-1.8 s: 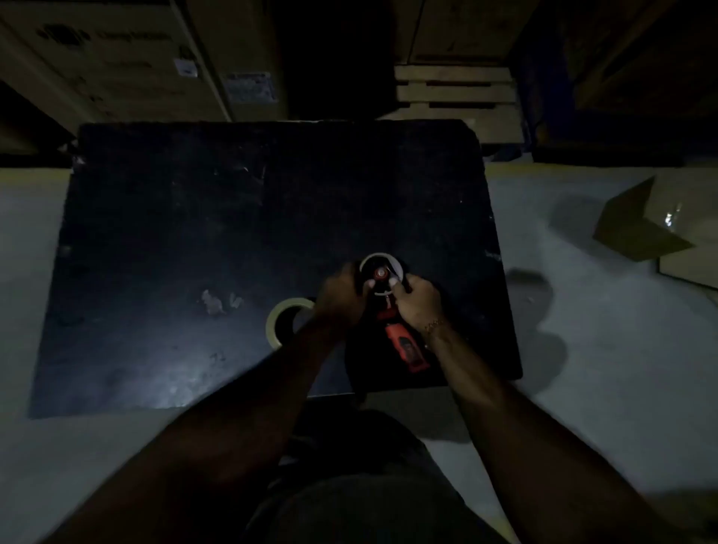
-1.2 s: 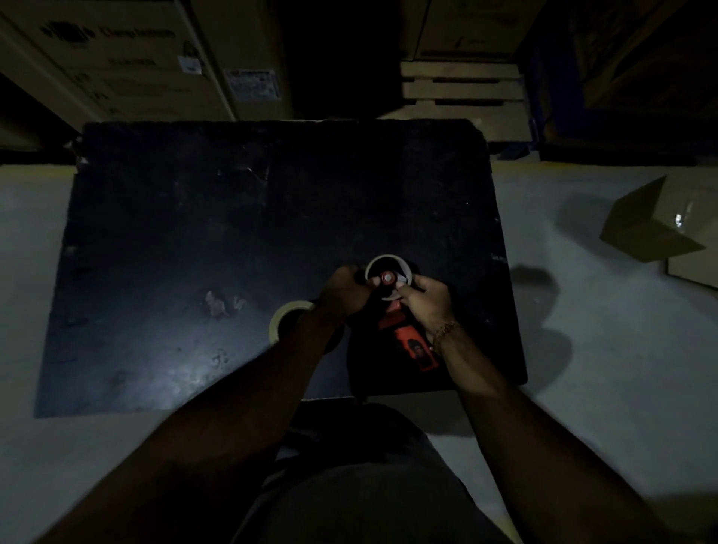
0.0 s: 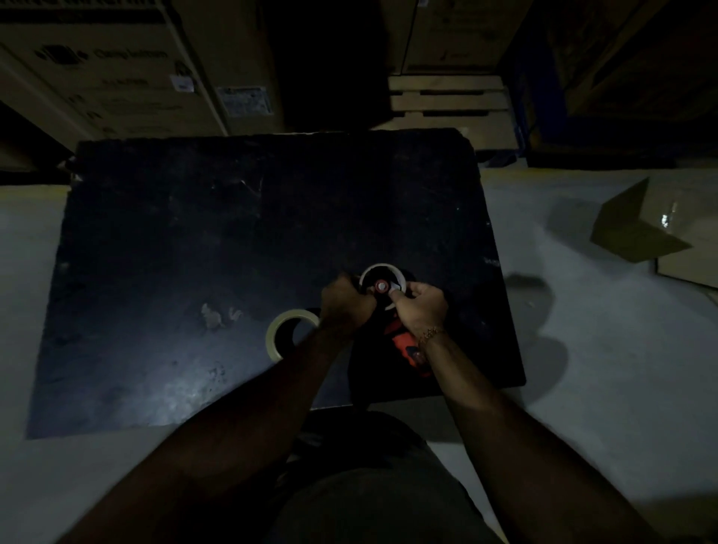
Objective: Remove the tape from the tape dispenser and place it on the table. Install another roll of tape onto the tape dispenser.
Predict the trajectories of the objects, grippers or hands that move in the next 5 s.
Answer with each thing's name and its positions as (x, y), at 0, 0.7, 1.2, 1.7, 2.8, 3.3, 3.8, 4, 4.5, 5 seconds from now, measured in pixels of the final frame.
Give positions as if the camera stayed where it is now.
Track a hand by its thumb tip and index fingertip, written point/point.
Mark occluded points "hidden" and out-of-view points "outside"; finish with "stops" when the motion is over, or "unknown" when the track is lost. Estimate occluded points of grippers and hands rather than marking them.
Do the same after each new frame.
nearly empty cardboard tape core: (383, 286) (387, 286) (356, 271) (238, 279) (173, 275) stops
full roll of yellowish clear tape: (293, 337) (293, 337) (293, 337) (293, 337) (291, 341) (301, 335) (295, 318) (295, 304) (305, 271) (336, 277)
left hand: (372, 290)/(362, 286) (385, 285)/(362, 281) (351, 263)/(327, 273) (220, 285)/(225, 296) (231, 344)/(240, 341) (287, 351)/(284, 363) (274, 328)/(268, 324) (273, 302)/(274, 287) (306, 263)/(311, 272) (329, 270)/(335, 266)
right hand: (393, 289)/(397, 290) (397, 291)/(401, 290) (367, 257)/(369, 284) (247, 263)/(259, 293) (293, 297)/(299, 292) (326, 335)/(323, 333) (317, 298)/(326, 289) (313, 285)/(308, 292) (317, 284)/(319, 279) (334, 256)/(342, 233)

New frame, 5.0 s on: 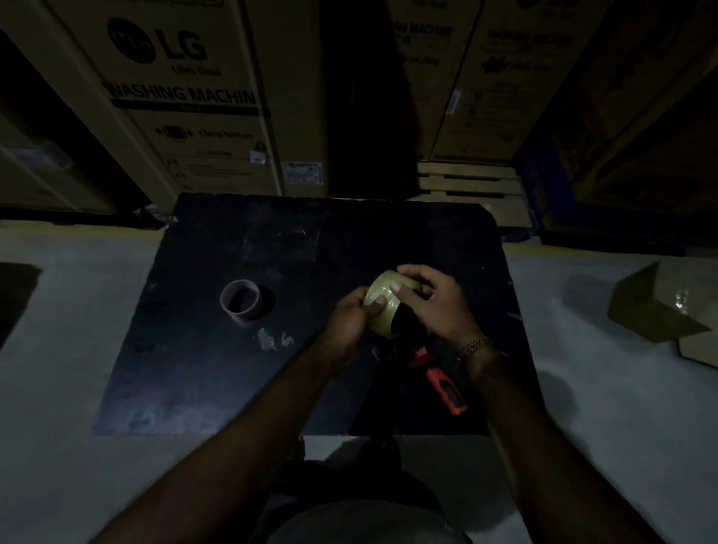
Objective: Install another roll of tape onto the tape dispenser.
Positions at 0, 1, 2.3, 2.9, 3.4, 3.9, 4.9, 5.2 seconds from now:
full roll of yellowish clear tape: (392, 304) (406, 300) (405, 315) (447, 317) (449, 330) (432, 338) (428, 341) (427, 341)
red and black tape dispenser: (418, 358) (418, 358) (418, 358) (418, 358) (418, 355) (403, 353) (398, 343) (398, 340)
left hand: (388, 296)/(389, 297) (410, 302)/(409, 302) (395, 308)/(404, 305) (394, 328)/(387, 331) (398, 356)/(381, 347) (385, 337)/(376, 327) (403, 342)/(381, 337) (408, 340)/(384, 336)
right hand: (393, 285)/(398, 270) (433, 269)/(432, 277) (427, 305)/(427, 287) (468, 306)/(468, 311) (463, 316)/(471, 336) (443, 326)/(452, 345) (446, 333)/(442, 339) (446, 335)/(441, 336)

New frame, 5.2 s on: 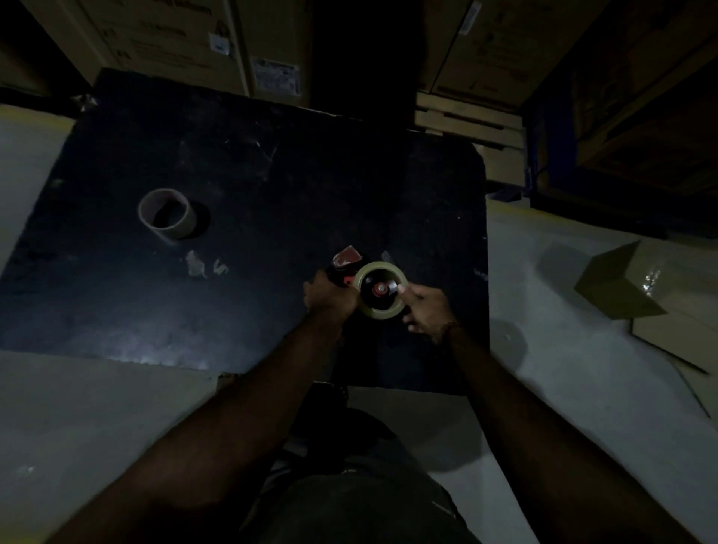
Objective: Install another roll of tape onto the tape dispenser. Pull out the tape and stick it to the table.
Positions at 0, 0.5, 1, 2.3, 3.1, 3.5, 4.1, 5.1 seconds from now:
full roll of yellowish clear tape: (380, 289) (379, 290) (376, 293) (333, 336) (359, 327) (377, 323) (379, 309) (369, 293)
red and black tape dispenser: (348, 284) (349, 281) (344, 281) (297, 290) (324, 281) (341, 282) (342, 272) (324, 262)
left hand: (356, 285)/(333, 278) (360, 281)/(332, 272) (363, 298)/(339, 271) (314, 260)/(312, 277) (334, 296)/(325, 252) (327, 318)/(335, 255) (334, 308)/(335, 242) (321, 298)/(313, 229)
right hand: (401, 285)/(396, 286) (402, 287)/(397, 284) (397, 287)/(390, 285) (324, 265)/(348, 259) (356, 245)/(363, 260) (374, 243)/(378, 254) (411, 280)/(418, 308) (419, 302)/(413, 299)

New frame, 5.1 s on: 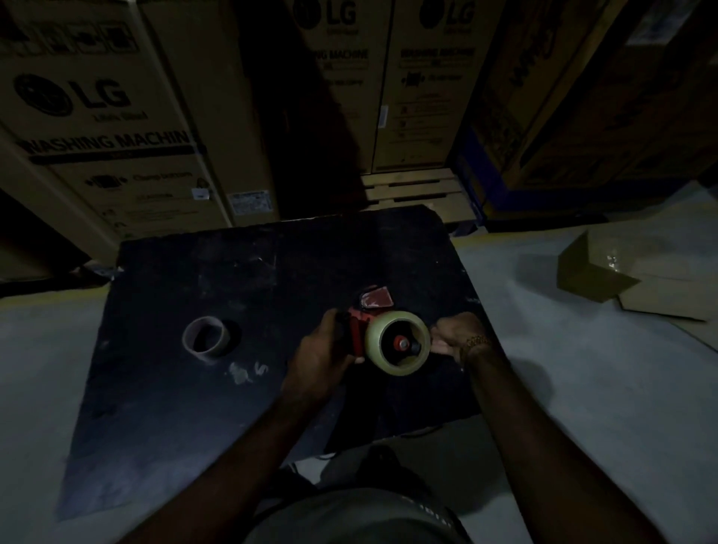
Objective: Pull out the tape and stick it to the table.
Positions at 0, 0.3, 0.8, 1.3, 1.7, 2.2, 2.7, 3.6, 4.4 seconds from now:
full roll of yellowish clear tape: (397, 342) (397, 353) (393, 345) (383, 354) (384, 361) (379, 353) (380, 363) (387, 373) (378, 384)
red and black tape dispenser: (359, 328) (358, 334) (354, 328) (346, 339) (346, 346) (337, 343) (340, 349) (350, 357) (354, 364)
left hand: (363, 358)/(340, 307) (359, 365)/(341, 316) (354, 353)/(339, 315) (350, 367)/(333, 325) (351, 377)/(334, 332) (347, 373)/(326, 333) (346, 380)/(326, 334) (353, 385)/(335, 337) (349, 375)/(334, 347)
right hand: (437, 336)/(432, 335) (438, 324)/(432, 324) (396, 285)/(397, 302) (382, 322)/(381, 321) (384, 335)/(395, 327) (384, 328)/(383, 322) (385, 328)/(378, 330) (394, 335)/(390, 332) (374, 358)/(387, 344)

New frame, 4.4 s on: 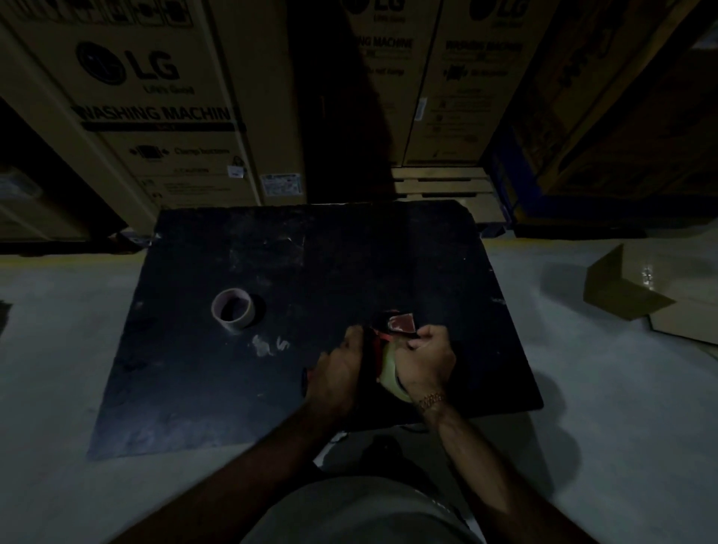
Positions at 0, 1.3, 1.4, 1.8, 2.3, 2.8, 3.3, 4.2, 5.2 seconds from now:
full roll of yellowish clear tape: (398, 370) (405, 367) (404, 375) (398, 374) (399, 371) (397, 351) (401, 296) (437, 266) (446, 319)
red and black tape dispenser: (376, 348) (377, 343) (380, 347) (375, 346) (375, 342) (363, 331) (358, 287) (395, 297) (441, 369)
left hand: (370, 358)/(358, 329) (368, 347)/(363, 309) (371, 345)/(370, 314) (358, 353)/(361, 311) (363, 357)/(373, 312) (355, 349)/(356, 306) (366, 313)/(353, 266) (415, 309)/(408, 295) (402, 329)/(410, 340)
right hand: (397, 343)/(411, 332) (396, 296)/(400, 296) (404, 284)/(405, 282) (421, 275)/(424, 274) (428, 281)/(428, 276) (422, 294)/(413, 298) (427, 292)/(415, 291) (412, 298)/(397, 297) (450, 364)/(442, 370)

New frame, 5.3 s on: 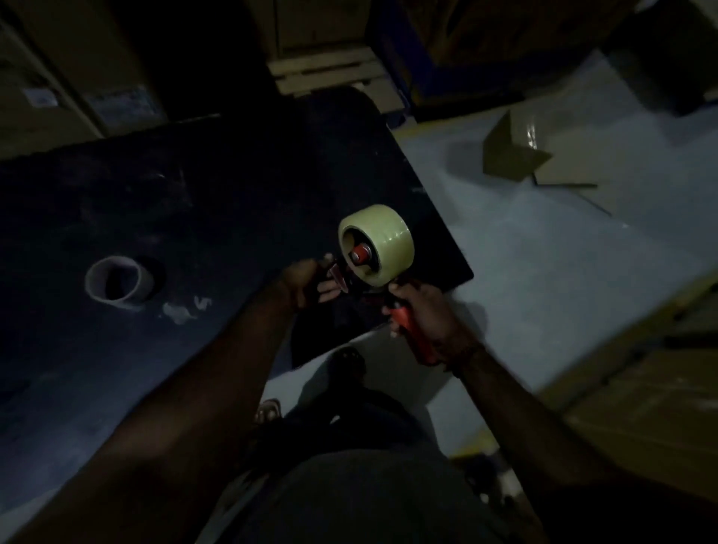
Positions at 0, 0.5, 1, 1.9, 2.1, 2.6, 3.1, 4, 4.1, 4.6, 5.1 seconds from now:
full roll of yellowish clear tape: (376, 245) (383, 324) (397, 358) (408, 290) (383, 322) (388, 330) (400, 352) (405, 348) (399, 348) (401, 346) (374, 349)
red and black tape dispenser: (383, 296) (376, 364) (387, 395) (401, 337) (387, 360) (381, 365) (388, 386) (391, 381) (388, 381) (391, 377) (383, 387)
left hand: (330, 260)/(333, 267) (346, 319)/(348, 317) (342, 310)/(334, 317) (357, 314)/(360, 316) (352, 307)/(347, 316) (355, 317)/(334, 279) (373, 319)/(320, 255) stops
right hand: (391, 291)/(385, 298) (394, 364)/(383, 368) (409, 399)/(402, 415) (423, 339)/(409, 357) (402, 365)/(399, 384) (399, 371)/(391, 394) (409, 394)/(410, 421) (411, 394)/(407, 415) (405, 393)/(401, 412) (409, 389)/(404, 404) (387, 393)/(382, 392)

